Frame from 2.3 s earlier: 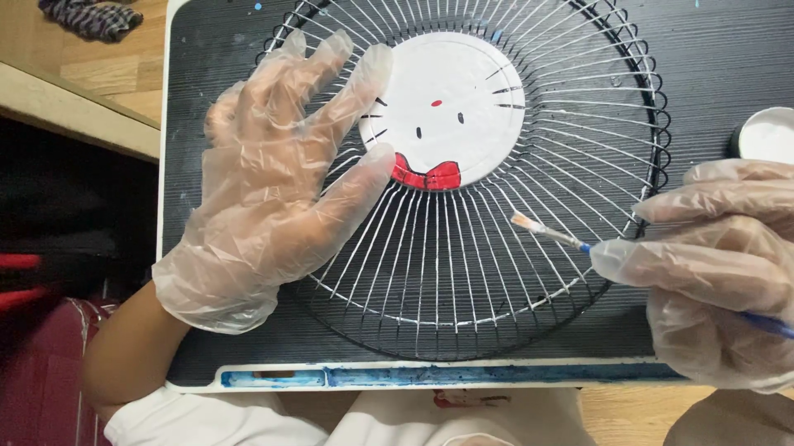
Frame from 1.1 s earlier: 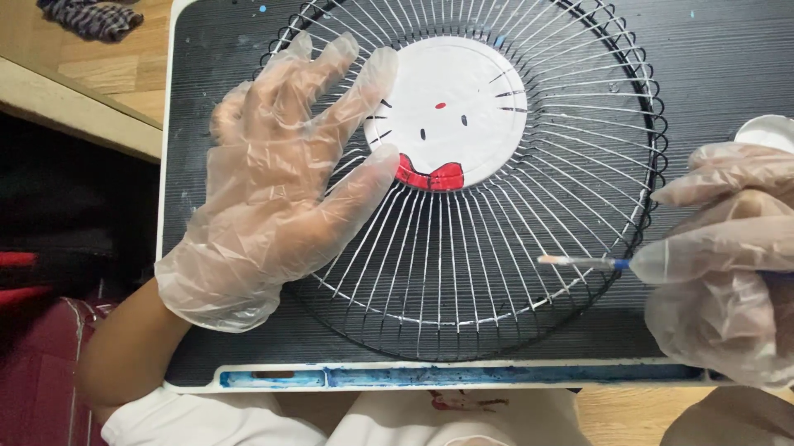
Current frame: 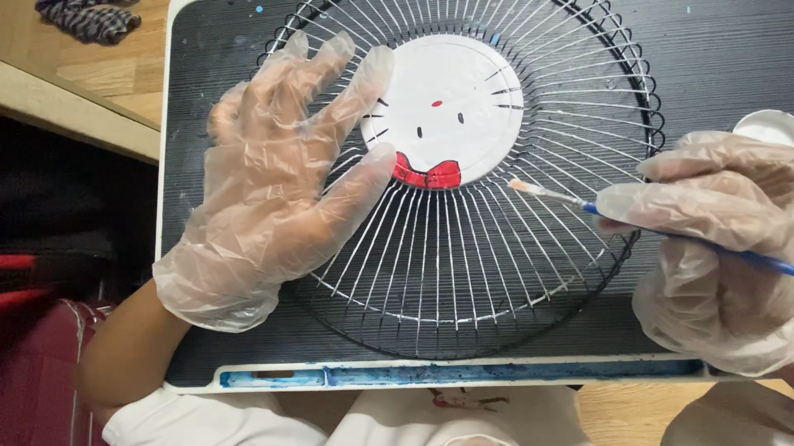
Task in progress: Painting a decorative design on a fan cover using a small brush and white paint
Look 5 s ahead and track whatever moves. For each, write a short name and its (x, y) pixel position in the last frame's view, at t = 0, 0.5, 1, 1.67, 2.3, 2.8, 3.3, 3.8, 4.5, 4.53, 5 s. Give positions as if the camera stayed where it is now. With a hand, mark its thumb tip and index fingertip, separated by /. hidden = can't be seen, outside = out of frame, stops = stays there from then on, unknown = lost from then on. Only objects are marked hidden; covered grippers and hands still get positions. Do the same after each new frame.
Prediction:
small blue-handled paintbrush: (655, 228) (681, 298) (658, 263) (626, 320) (603, 324) (605, 322) (607, 321) (632, 325) (648, 336) (650, 340) (689, 348)
right hand: (658, 233)/(639, 187) (680, 285)/(654, 258) (644, 236)/(625, 215) (658, 259)/(671, 284) (625, 291)/(634, 313) (624, 274)/(646, 328) (648, 269)/(654, 328) (705, 238)/(671, 303) (760, 254)/(654, 288) (778, 249)/(654, 284) outside/(706, 292)

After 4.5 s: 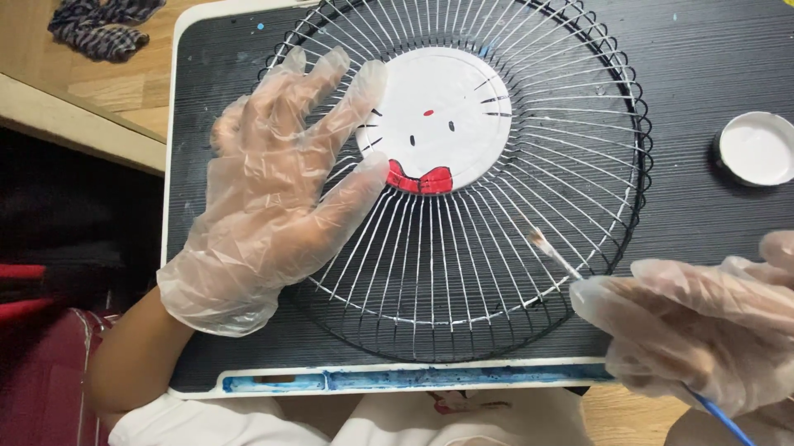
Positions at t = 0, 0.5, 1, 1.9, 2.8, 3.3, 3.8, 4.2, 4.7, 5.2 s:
round wire fan cover with Hello Kitty face: (432, 123) (437, 123) (437, 126) (433, 127) (440, 134) (431, 145) (424, 151) (426, 123) (442, 144) (449, 144)
small blue-handled paintbrush: (641, 341) (679, 348) (657, 302) (658, 267) (684, 189) (658, 312) (656, 271) (656, 251) (670, 240) (667, 222)
left hand: (382, 182)/(378, 88) (382, 184)/(378, 93) (383, 182)/(378, 91) (372, 178)/(373, 95) (378, 183)/(374, 102) (356, 173)/(356, 103) (331, 135)/(342, 98) (319, 91)/(315, 47) (372, 172)/(356, 105) (384, 186)/(372, 95)
right hand: (764, 251)/(645, 285) (787, 212)/(694, 293) (639, 300)/(608, 263) (675, 213)/(680, 266) (696, 212)/(673, 193) (628, 323)/(593, 275) (667, 212)/(614, 252) (625, 265)/(601, 212) (631, 251)/(605, 197) (672, 243)/(630, 210)

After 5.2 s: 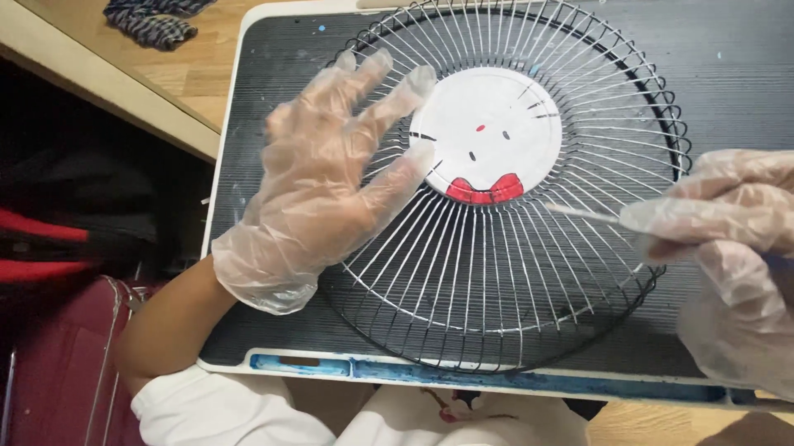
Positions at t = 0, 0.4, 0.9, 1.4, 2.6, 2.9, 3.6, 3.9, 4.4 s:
round wire fan cover with Hello Kitty face: (485, 139) (459, 149) (480, 167) (472, 144) stops
small blue-handled paintbrush: (682, 237) (667, 313) (699, 318) (702, 271) (713, 232) (718, 236) (732, 249) (739, 243) (727, 252)
left hand: (420, 172)/(421, 87) (422, 177)/(378, 69) (423, 154)/(376, 88) (397, 116)/(367, 104) (424, 167)/(432, 78) stops
right hand: (685, 256)/(646, 224) (658, 314)/(630, 283) (659, 312)/(646, 265) (679, 277)/(665, 234) (681, 236)/(666, 221) (726, 237)/(693, 206) (688, 247)/(679, 233) (713, 231)/(698, 227) (696, 236)/(677, 225)

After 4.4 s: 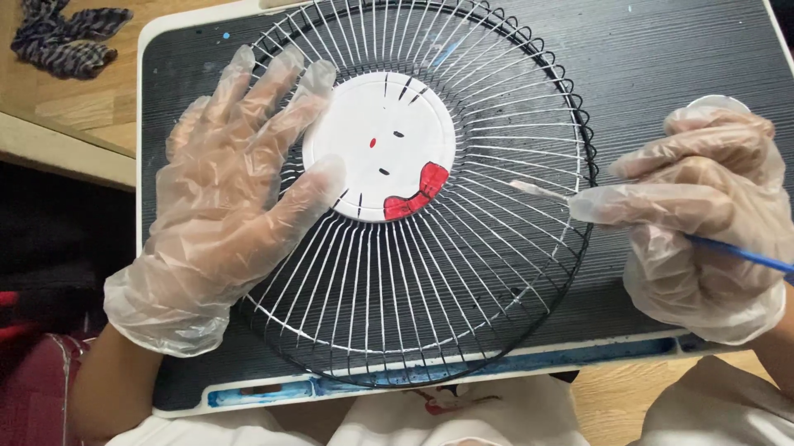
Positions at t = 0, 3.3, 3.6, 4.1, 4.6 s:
small blue-handled paintbrush: (655, 227) outside outside outside (793, 75)
right hand: (624, 214)/(605, 205) outside/(786, 73) outside/(787, 67) outside outside

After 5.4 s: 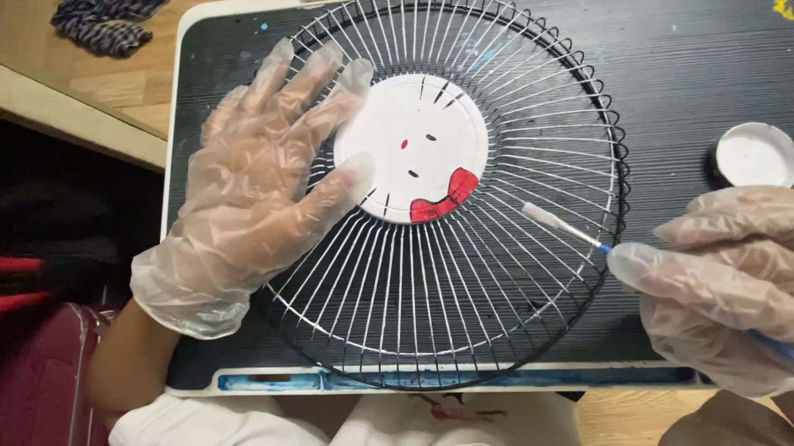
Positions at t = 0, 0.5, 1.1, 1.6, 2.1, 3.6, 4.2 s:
small blue-handled paintbrush: (660, 282) (639, 285) (646, 281) (649, 278) (676, 282) (652, 285) (652, 283)
right hand: (705, 227)/(682, 245) (594, 291)/(605, 269) (625, 266)/(633, 259) (670, 247)/(657, 250) (663, 294)/(664, 256) (608, 256)/(613, 247) (631, 272)/(620, 256)

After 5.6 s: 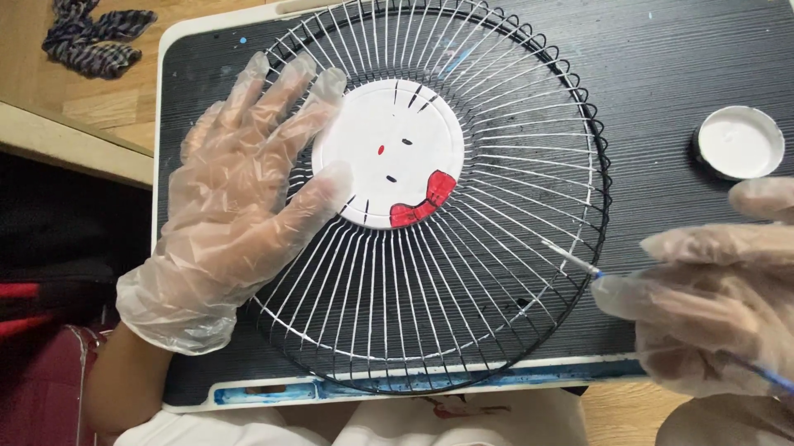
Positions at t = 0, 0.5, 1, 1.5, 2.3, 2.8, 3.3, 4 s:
small blue-handled paintbrush: (670, 316) (690, 267) (670, 318) (668, 324) (654, 356) (676, 352) (685, 322) (711, 279)
right hand: (696, 274)/(651, 260) (754, 199)/(687, 223) (682, 248)/(677, 274) (733, 262)/(699, 277) (666, 313)/(650, 306) (739, 309)/(700, 296) (743, 294)/(701, 290) (738, 291)/(709, 299)

